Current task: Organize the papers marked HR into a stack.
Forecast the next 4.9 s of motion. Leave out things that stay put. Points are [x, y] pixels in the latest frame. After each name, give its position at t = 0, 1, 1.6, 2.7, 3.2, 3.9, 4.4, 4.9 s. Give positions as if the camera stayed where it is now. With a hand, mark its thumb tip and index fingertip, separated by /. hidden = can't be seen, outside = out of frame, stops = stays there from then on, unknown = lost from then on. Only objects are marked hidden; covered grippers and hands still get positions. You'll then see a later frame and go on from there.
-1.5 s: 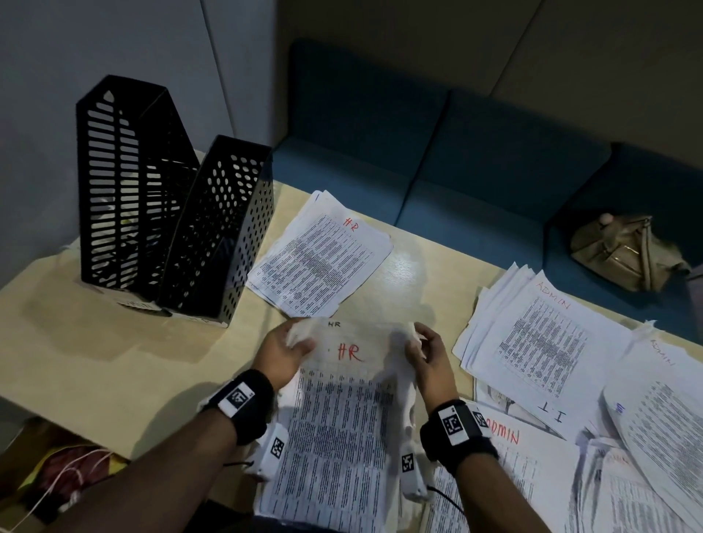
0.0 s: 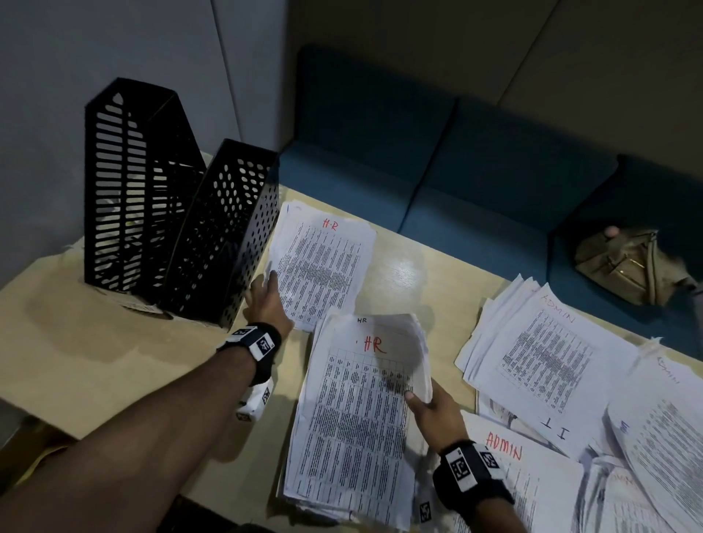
thick stack of HR papers: [357, 418] [372, 405] [383, 374] [388, 331] [396, 335] [391, 340] [382, 345] [383, 350]
thin bundle of HR sheets: [319, 264] [345, 252] [387, 358] hidden hidden hidden hidden hidden
left hand: [289, 321]/[272, 274] [298, 300]/[297, 290] [344, 358]/[315, 328] [348, 311]/[345, 268] [360, 323]/[361, 312] [352, 309]/[346, 309] [332, 330]/[337, 321] [349, 327]/[347, 326]
right hand: [409, 392]/[410, 376] [429, 387]/[431, 382] [412, 378]/[423, 361] [424, 329]/[435, 306] [408, 328]/[452, 309] [469, 300]/[470, 288] [443, 304]/[465, 296] [430, 318]/[462, 301]

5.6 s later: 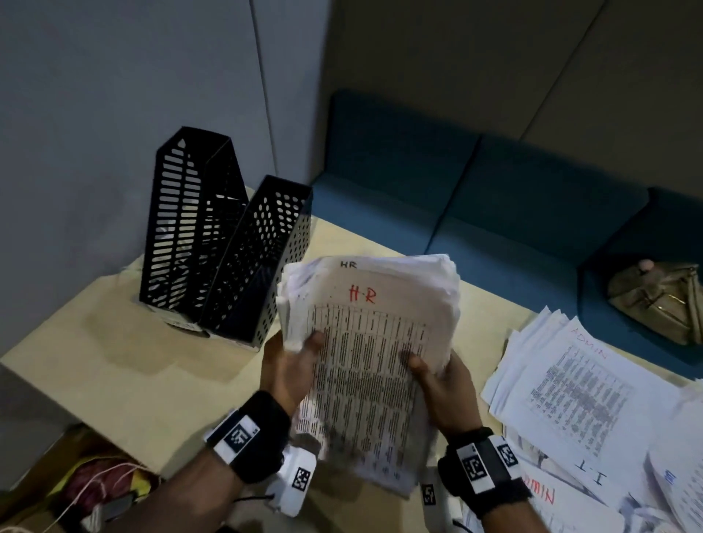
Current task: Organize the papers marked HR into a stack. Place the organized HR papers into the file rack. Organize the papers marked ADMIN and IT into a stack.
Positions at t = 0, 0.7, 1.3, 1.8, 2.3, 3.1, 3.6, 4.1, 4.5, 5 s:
thick stack of HR papers: [368, 368] [150, 202] [227, 190] [209, 196] [249, 198] [302, 243] [380, 283] stops
stack of ADMIN papers: [555, 508] [555, 508] [555, 508] [555, 508] [555, 508] [555, 508] outside outside outside outside
sheets marked Admin in blue: [681, 462] [681, 462] [681, 462] [681, 462] [681, 462] [681, 462] [681, 462] [681, 462] outside outside
left hand: [336, 329]/[323, 319] [150, 259]/[130, 246] [195, 237]/[209, 223] unknown
right hand: [405, 354]/[413, 349] [264, 306]/[269, 265] [257, 259]/[253, 218] [260, 253]/[249, 223] [250, 236]/[240, 202] [538, 412]/[543, 392] outside/[605, 501] outside outside outside/[644, 515]

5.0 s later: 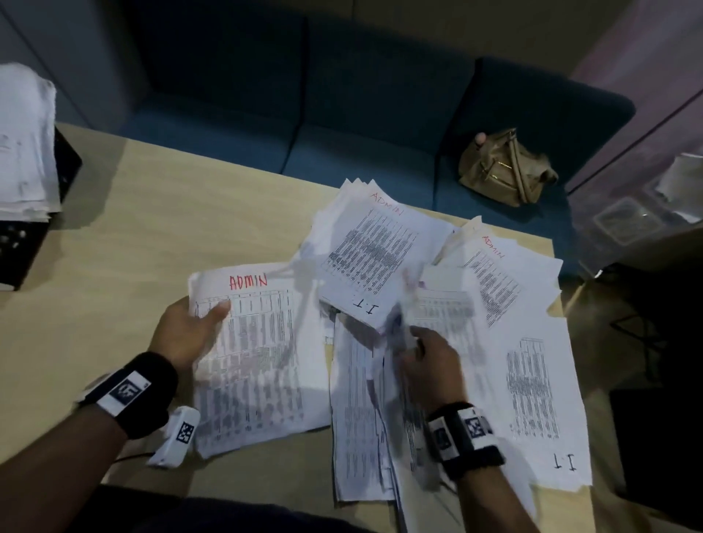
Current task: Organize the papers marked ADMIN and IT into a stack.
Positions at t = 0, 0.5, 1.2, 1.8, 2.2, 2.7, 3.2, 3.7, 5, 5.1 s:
stack of ADMIN papers: [259, 357] [272, 369] [267, 364] [263, 365] [263, 366] [254, 343] [260, 358] [269, 368] [264, 378] [263, 378]
sheets marked Admin in blue: [448, 330] [293, 358] [269, 354] [261, 356] [265, 357] [251, 339] hidden hidden hidden hidden
bundle of ADMIN/IT sheets: [376, 253] [376, 253] [376, 253] [372, 250] [417, 275] [375, 289] [269, 340] [271, 355] [265, 361] [264, 362]
left hand: [229, 299]/[223, 302] [246, 332]/[232, 321] [234, 330]/[232, 319] [228, 338]/[218, 321] [226, 337]/[213, 324] [230, 309]/[225, 311] [225, 340]/[217, 327] [235, 341]/[233, 321] [236, 345]/[228, 324] [235, 345]/[228, 324]
right hand: [402, 345]/[406, 333] [303, 348]/[303, 324] [431, 327]/[444, 321] [390, 277]/[406, 276] [460, 305]/[473, 302] [417, 327]/[425, 323] [311, 335]/[342, 309] [410, 314]/[429, 301] [440, 404]/[474, 387] [460, 391]/[471, 387]

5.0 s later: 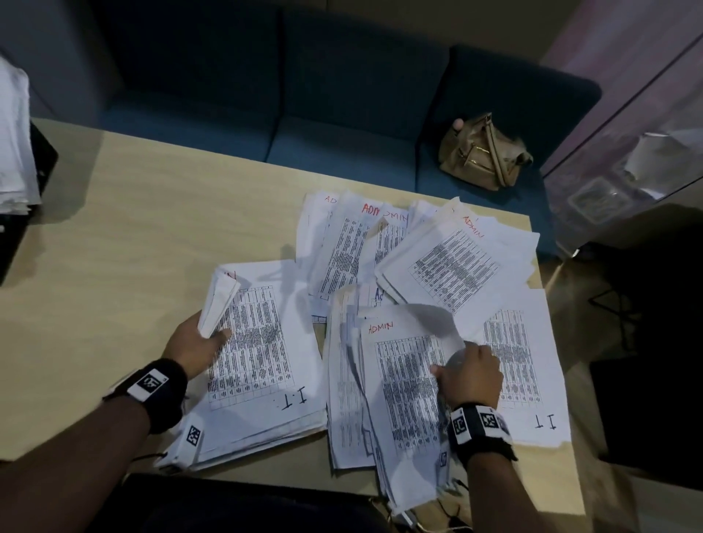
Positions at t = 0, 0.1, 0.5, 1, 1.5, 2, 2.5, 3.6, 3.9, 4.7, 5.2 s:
stack of ADMIN papers: [259, 360] [258, 360] [249, 327] [289, 339] [275, 309] [323, 364] [314, 377] [304, 367] [304, 366] [306, 375] [306, 378]
bundle of ADMIN/IT sheets: [259, 346] [258, 347] [245, 319] [289, 328] hidden hidden hidden hidden hidden hidden hidden
bundle of ADMIN/IT sheets: [409, 396] [408, 395] [443, 311] [402, 315] [387, 298] [341, 338] [320, 360] hidden hidden hidden hidden
ADMIN/IT printed sheets: [456, 267] [456, 267] [456, 267] [456, 267] [456, 267] [456, 267] [456, 265] [313, 322] [302, 332] [312, 348] [313, 355]
ADMIN/IT printed sheets: hidden hidden hidden hidden hidden hidden hidden [439, 266] [439, 266] [443, 256] [456, 266]
left hand: [230, 329]/[221, 310] [229, 329]/[220, 310] [216, 303]/[203, 289] [266, 302]/[260, 287] [271, 282]/[268, 270] [307, 312]/[292, 276] [280, 341]/[277, 315] [272, 339]/[265, 320] [294, 335]/[286, 315] [277, 304]/[288, 286] [275, 334]/[276, 316]
right hand: [431, 374]/[463, 356] [449, 359]/[459, 355] [508, 289]/[508, 284] [425, 292]/[426, 300] [436, 275]/[439, 279] [380, 301]/[384, 293] [461, 313]/[486, 311] [363, 301]/[395, 281] [344, 311]/[371, 288] [417, 276]/[432, 269] [486, 305]/[500, 302]

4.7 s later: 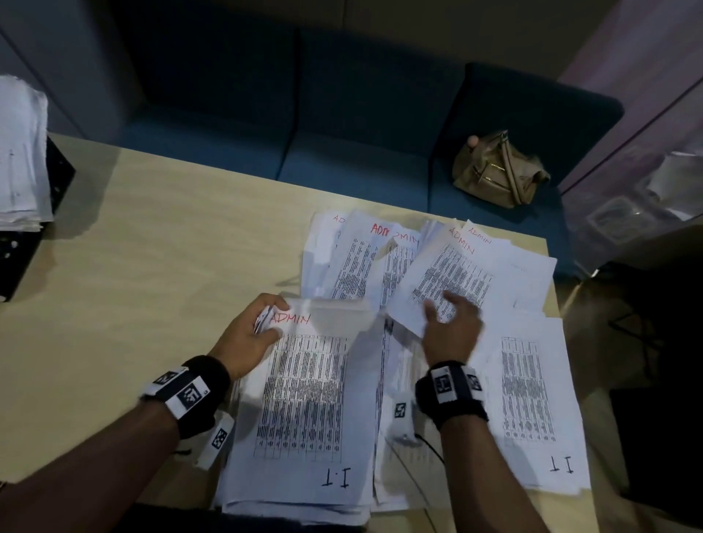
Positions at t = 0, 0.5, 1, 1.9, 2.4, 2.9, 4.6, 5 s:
stack of ADMIN papers: [305, 407] [307, 406] [300, 401] [262, 374] [283, 389] [302, 412] [307, 400] [308, 400]
ADMIN/IT printed sheets: [305, 396] [314, 392] [310, 401] [244, 376] hidden hidden hidden hidden
ADMIN/IT printed sheets: [453, 284] [467, 292] [431, 392] [456, 282] [293, 352] [304, 401] [308, 390] [307, 392]
bundle of sheets marked ADMIN in red: hidden hidden hidden hidden [439, 383] [439, 383] [508, 419] [498, 417]
left hand: [279, 329]/[290, 311] [276, 358]/[279, 339] [272, 351]/[260, 327] [232, 328]/[224, 317] [245, 307]/[253, 297] [292, 342]/[280, 292] [263, 350]/[262, 335] [265, 348]/[264, 336]
right hand: [425, 302]/[441, 295] [499, 335]/[514, 332] [465, 400]/[503, 393] [507, 307]/[517, 292] [342, 350]/[348, 335] [342, 314]/[345, 306] [539, 408]/[553, 412] [532, 412]/[541, 411]

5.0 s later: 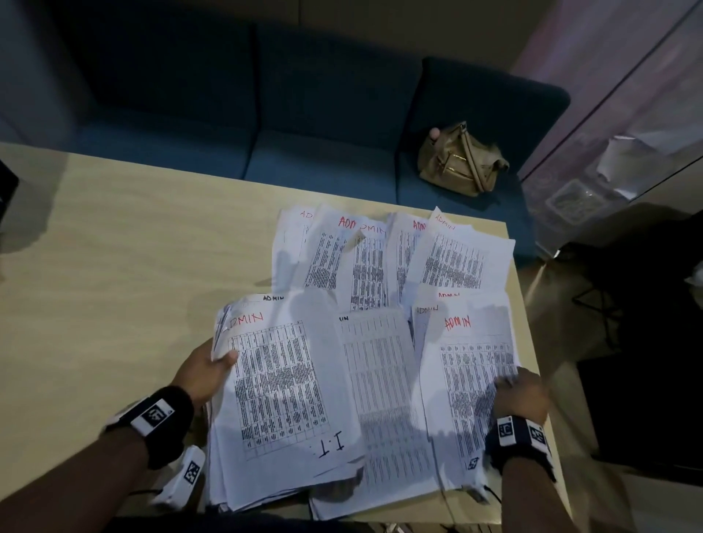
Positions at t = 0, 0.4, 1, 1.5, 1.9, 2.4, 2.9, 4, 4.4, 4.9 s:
stack of ADMIN papers: [286, 396] [285, 396] [281, 367] [300, 382] [298, 399] [288, 404] [279, 392] [300, 401] [303, 406] [303, 406]
ADMIN/IT printed sheets: [283, 387] [284, 388] [281, 359] hidden hidden hidden hidden hidden hidden hidden
bundle of sheets marked ADMIN in red: [470, 393] [472, 389] [459, 327] [325, 365] [306, 402] [296, 406] [291, 392] hidden hidden hidden
sheet marked ADMIN in black: [384, 407] [384, 407] [384, 407] [374, 378] [367, 362] [361, 346] [374, 341] [308, 391] [307, 401] [309, 403]
left hand: [238, 348]/[237, 336] [237, 349]/[235, 335] [232, 323]/[226, 309] [280, 317]/[279, 324] [267, 329]/[269, 286] [237, 357]/[227, 345] [229, 349]/[231, 343] [266, 327]/[276, 329] [288, 325]/[283, 319] [268, 364]/[268, 349]
right hand: [501, 385]/[509, 383] [500, 384]/[527, 364] [512, 308]/[513, 297] [374, 331]/[377, 320] [345, 351]/[367, 308] [371, 333]/[387, 320] [403, 340]/[400, 342] [354, 323]/[385, 303] [331, 319]/[341, 289] [481, 370]/[528, 369]

